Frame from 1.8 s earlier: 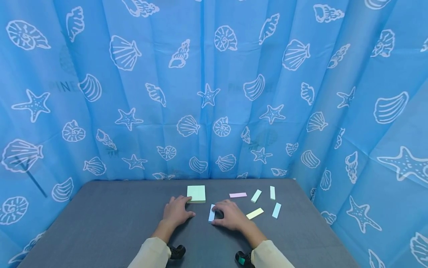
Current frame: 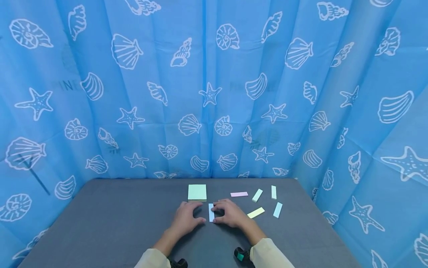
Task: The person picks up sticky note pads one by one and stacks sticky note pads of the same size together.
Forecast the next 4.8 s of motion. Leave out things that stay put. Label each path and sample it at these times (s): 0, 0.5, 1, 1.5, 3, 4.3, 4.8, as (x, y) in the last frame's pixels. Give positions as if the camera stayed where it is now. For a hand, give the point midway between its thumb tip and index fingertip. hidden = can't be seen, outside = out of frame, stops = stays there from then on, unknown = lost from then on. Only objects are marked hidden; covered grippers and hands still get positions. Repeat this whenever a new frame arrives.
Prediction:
narrow pink sticky note pad: (239, 194) (239, 194) (239, 194) (239, 194) (239, 194) (232, 200) (231, 201)
left hand: (208, 212) (214, 216) stops
right hand: (216, 215) (217, 216) (217, 216) (217, 217) (242, 195) (234, 202) (235, 202)

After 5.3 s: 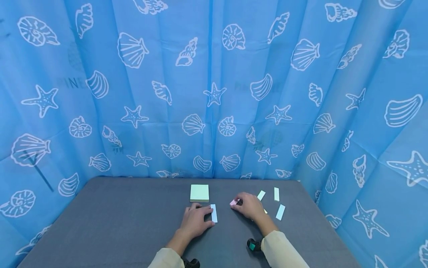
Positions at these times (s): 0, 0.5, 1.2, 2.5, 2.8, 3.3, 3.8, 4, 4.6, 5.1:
narrow pink sticky note pad: (234, 202) (236, 200) (233, 199) (217, 204) (216, 206) (215, 210) stops
right hand: (237, 204) (243, 198) (239, 196) (224, 198) (222, 200) (220, 203) (219, 205) (218, 205) (225, 203) (236, 206)

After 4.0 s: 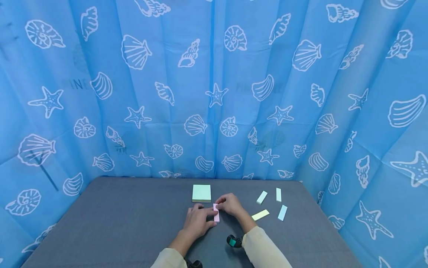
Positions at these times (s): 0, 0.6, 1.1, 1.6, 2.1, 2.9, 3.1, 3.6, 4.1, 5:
right hand: (220, 205) (227, 203) (238, 206) (251, 212) (259, 216) (260, 218) (261, 217) (261, 216) (267, 214) (262, 212)

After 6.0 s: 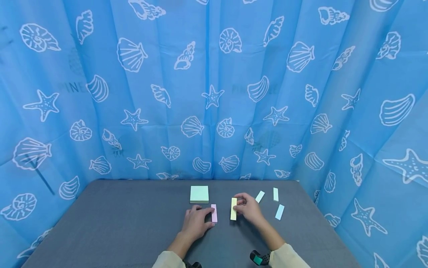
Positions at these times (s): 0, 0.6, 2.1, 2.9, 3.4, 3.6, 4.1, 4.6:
narrow yellow sticky note pad: (233, 208) (218, 205) (214, 213) stops
right hand: (238, 203) (224, 200) (218, 206) (219, 205) (231, 199) (238, 197) (252, 196) (260, 199)

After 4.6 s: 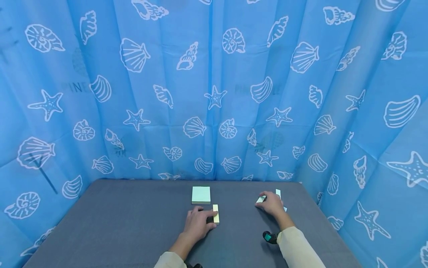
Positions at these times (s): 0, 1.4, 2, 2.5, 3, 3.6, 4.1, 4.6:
narrow pale green sticky note pad: (261, 199) (254, 206) (251, 208) (251, 209) (251, 209) (252, 208) (251, 207) (247, 207)
right hand: (262, 200) (258, 209) (256, 210) (256, 209) (256, 208) (258, 205) (257, 204) (252, 203)

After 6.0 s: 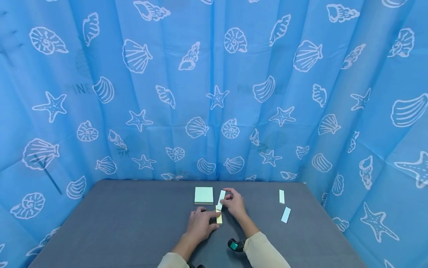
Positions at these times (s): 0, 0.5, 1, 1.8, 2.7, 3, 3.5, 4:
narrow pale green sticky note pad: (221, 200) (220, 202) (219, 204) (219, 213) stops
right hand: (226, 196) (224, 198) (224, 200) (223, 207) (223, 207) (223, 206) (235, 205) (248, 210)

